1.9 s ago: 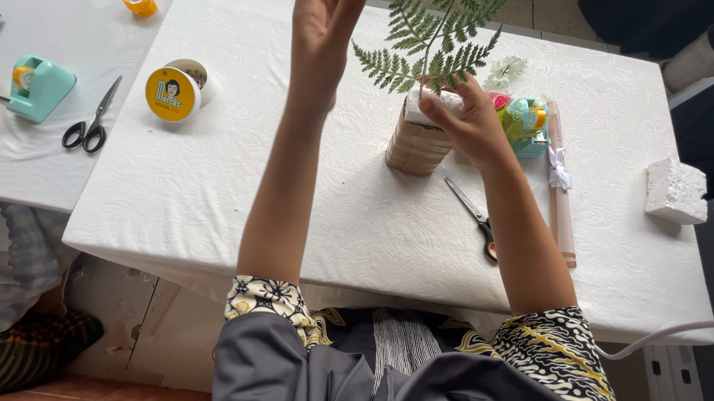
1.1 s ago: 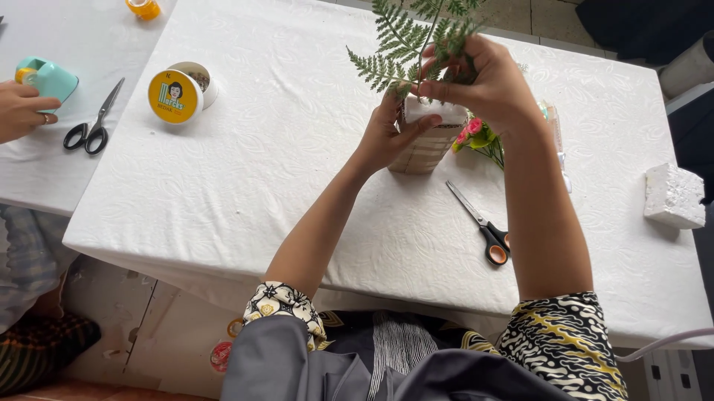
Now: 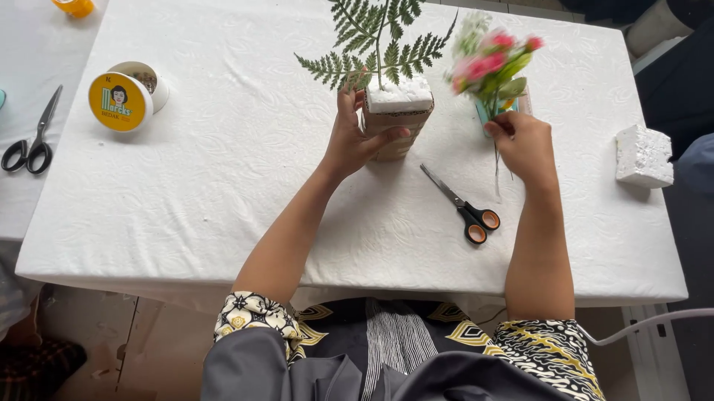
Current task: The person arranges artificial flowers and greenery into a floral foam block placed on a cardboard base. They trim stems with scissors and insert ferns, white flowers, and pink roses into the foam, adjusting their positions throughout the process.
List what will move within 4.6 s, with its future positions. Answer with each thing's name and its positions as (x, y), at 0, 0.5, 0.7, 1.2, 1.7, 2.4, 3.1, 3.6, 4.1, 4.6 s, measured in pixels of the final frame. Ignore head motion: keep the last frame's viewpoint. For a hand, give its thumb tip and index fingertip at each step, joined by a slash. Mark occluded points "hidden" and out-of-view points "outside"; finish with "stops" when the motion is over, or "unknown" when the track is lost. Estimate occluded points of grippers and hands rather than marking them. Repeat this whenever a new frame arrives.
black and orange scissors: (464, 207) (464, 207) (464, 207) (475, 214) (481, 203) (480, 196) (465, 183) (476, 184) (487, 183) (495, 184)
long white flower stem: (473, 33) (486, 40) (496, 34) (479, 53) hidden hidden (567, 24) (567, 30) hidden hidden
small pink-red flower sprig: (486, 69) (577, 54) (573, 67) (541, 40) (473, 26) (490, 41) (494, 43) (497, 47) (490, 49) (486, 58)
left hand: (403, 135)/(359, 79) (474, 172)/(467, 145) (484, 143)/(485, 137) (451, 125)/(464, 133) (452, 122)/(469, 131) (456, 129)/(479, 135) (465, 145)/(485, 141) (467, 147)/(484, 143) (465, 150)/(480, 144) (464, 153)/(475, 152)
right hand: (486, 125)/(493, 125) (493, 131)/(493, 117) (485, 126)/(487, 114) (490, 234)/(488, 213) (491, 227)/(489, 210) (487, 223)/(467, 204) (449, 209)/(464, 191) (464, 209)/(468, 190) (486, 209)/(476, 194) (495, 211)/(479, 198)

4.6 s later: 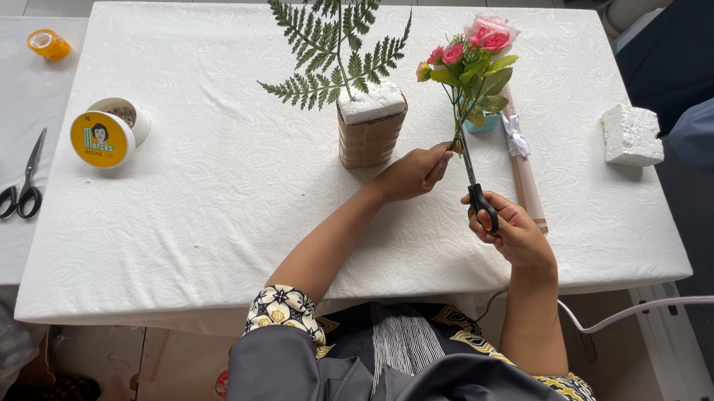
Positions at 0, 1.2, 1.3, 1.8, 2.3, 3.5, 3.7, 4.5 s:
green fern frond: (337, 53) (337, 53) (337, 53) (337, 53) (337, 53) (337, 53) (330, 40) (332, 45)
black and orange scissors: (474, 187) (443, 205) stops
long white flower stem: hidden (552, 158) (554, 163) (665, 38) outside outside outside outside
small pink-red flower sprig: (457, 58) (436, 81) (438, 79) (423, 107) stops
left hand: (447, 155)/(459, 152) (444, 149)/(450, 143) (436, 145)/(446, 141) (458, 154)/(456, 151) (438, 144)/(422, 104) (347, 113)/(303, 74) (346, 105)/(347, 85) (342, 96)/(344, 79)
right hand: (483, 211)/(467, 198) (479, 155)/(494, 133) (488, 138)/(486, 132) (623, 61)/(611, 63) (525, 80)/(514, 95) (439, 50)/(438, 29) (438, 62)/(424, 41) (437, 61)/(418, 45)

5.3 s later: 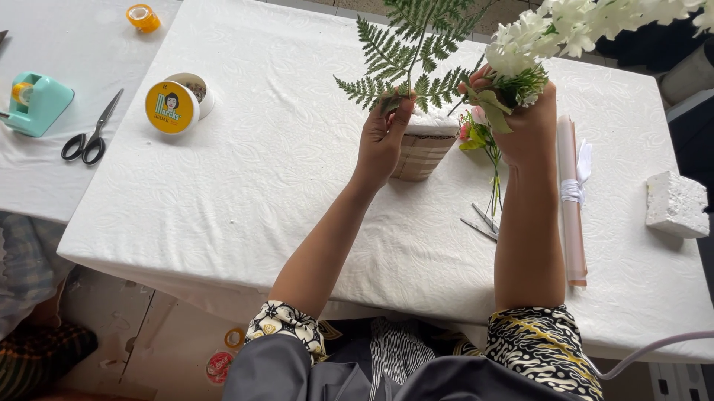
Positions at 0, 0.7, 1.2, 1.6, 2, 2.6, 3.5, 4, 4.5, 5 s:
green fern frond: (413, 58) (411, 56) (411, 55) (412, 54) (410, 56) (412, 55) (419, 53) (420, 56) (436, 57) (434, 59)
long white flower stem: (563, 28) (573, 27) (566, 26) (557, 30) (560, 39) (553, 30) (548, 32) (549, 35) (564, 48) (560, 54)
left hand: (407, 105)/(415, 92) (407, 106)/(413, 93) (409, 105)/(414, 92) (410, 105)/(416, 95) (408, 106)/(415, 96) (406, 106)/(414, 97) (428, 169)/(410, 121) (429, 176)/(416, 128) (429, 176)/(416, 128) (427, 169)/(403, 114)
right hand: (473, 85)/(478, 91) (490, 79)/(494, 77) (482, 84)/(485, 83) (465, 91)/(468, 91) (454, 102)/(457, 101) (472, 116)/(464, 101) (456, 143)/(460, 99) (442, 147)/(452, 105) (449, 143)/(462, 109) (442, 139)/(459, 109)

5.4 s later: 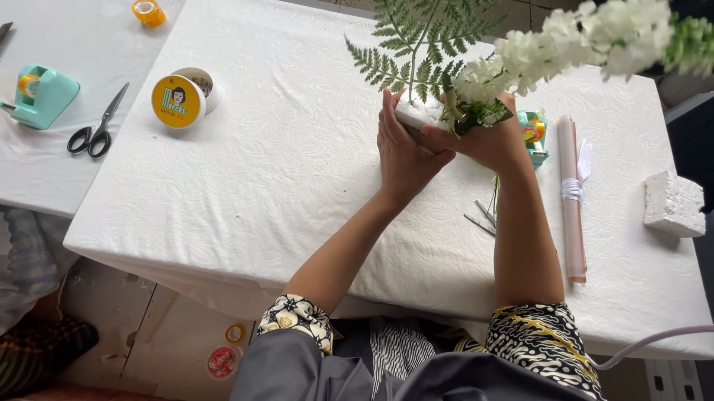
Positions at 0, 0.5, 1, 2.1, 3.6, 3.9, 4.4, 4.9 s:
cardboard base with white foam block: (421, 124) (422, 118) (421, 119) (420, 134) (415, 138) stops
green fern frond: (416, 47) (423, 44) (409, 45) (401, 58) stops
long white flower stem: (552, 50) (560, 59) (541, 37) stops
pale pink rose: hidden hidden hidden (470, 141) (506, 73) (480, 74) (455, 77) (500, 66)
small red flower sprig with leaves: hidden hidden hidden (562, 113) (512, 139) stops
left hand: (448, 147)/(385, 91) (437, 148)/(395, 92) (461, 143)/(388, 92) (444, 145)/(396, 108) (411, 121)/(407, 94) stops
right hand: (427, 134)/(448, 106) (425, 124)/(447, 103) (470, 105)/(470, 87) (580, 144)/(577, 136) (451, 68)/(436, 67) (451, 81)/(446, 76) (449, 94)/(461, 90) (457, 83)/(432, 83)

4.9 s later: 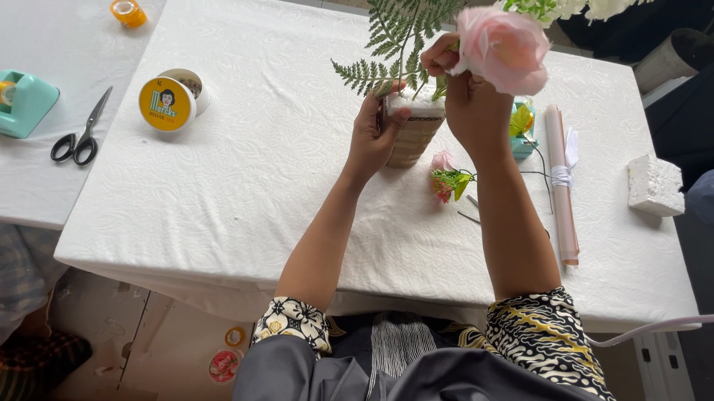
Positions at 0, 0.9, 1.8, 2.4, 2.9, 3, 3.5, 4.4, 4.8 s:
pale pink rose: (500, 50) (470, 55) (441, 88) (440, 26) (454, 46) (445, 58) (435, 75) (452, 88) (441, 79)
left hand: (406, 110)/(401, 84) (405, 110)/(399, 84) (408, 110)/(401, 84) (404, 109)/(405, 89) (405, 108)/(405, 88) (404, 108)/(403, 87) (407, 111)/(404, 93) (405, 103)/(397, 79) (395, 97)/(398, 84)
right hand: (454, 70)/(430, 70) (439, 84)/(416, 77) (424, 87)/(433, 86) (412, 60)/(426, 69) (435, 68)/(426, 80) (438, 78)/(423, 89) (434, 90)/(426, 102) (410, 87)/(434, 109) (463, 102)/(456, 106)

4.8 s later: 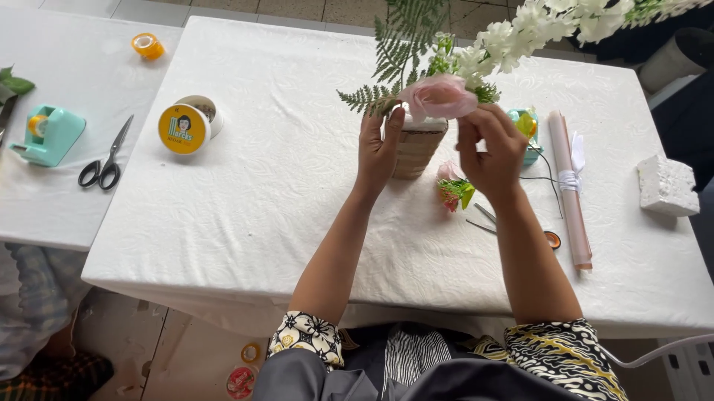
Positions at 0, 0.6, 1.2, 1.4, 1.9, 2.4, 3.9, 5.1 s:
pale pink rose with buds: (448, 173) (448, 173) (448, 173) (448, 173) (462, 144) outside (543, 126) (481, 101)
small pink-red flower sprig: (454, 194) (459, 194) (602, 119) (615, 83) (464, 161) stops
left hand: (398, 115)/(401, 102) (395, 119)/(388, 99) (419, 127)/(390, 106) (413, 124)/(383, 103) (424, 128)/(404, 110) (424, 126)/(403, 110) (417, 127)/(398, 107) (416, 119)/(402, 104)
right hand: (464, 116)/(457, 121) (510, 177)/(504, 172) (542, 139)/(535, 134) (548, 137)/(539, 133) (496, 177)/(502, 175) (609, 113)/(602, 117) (483, 101)/(468, 83) (451, 102)/(458, 99)

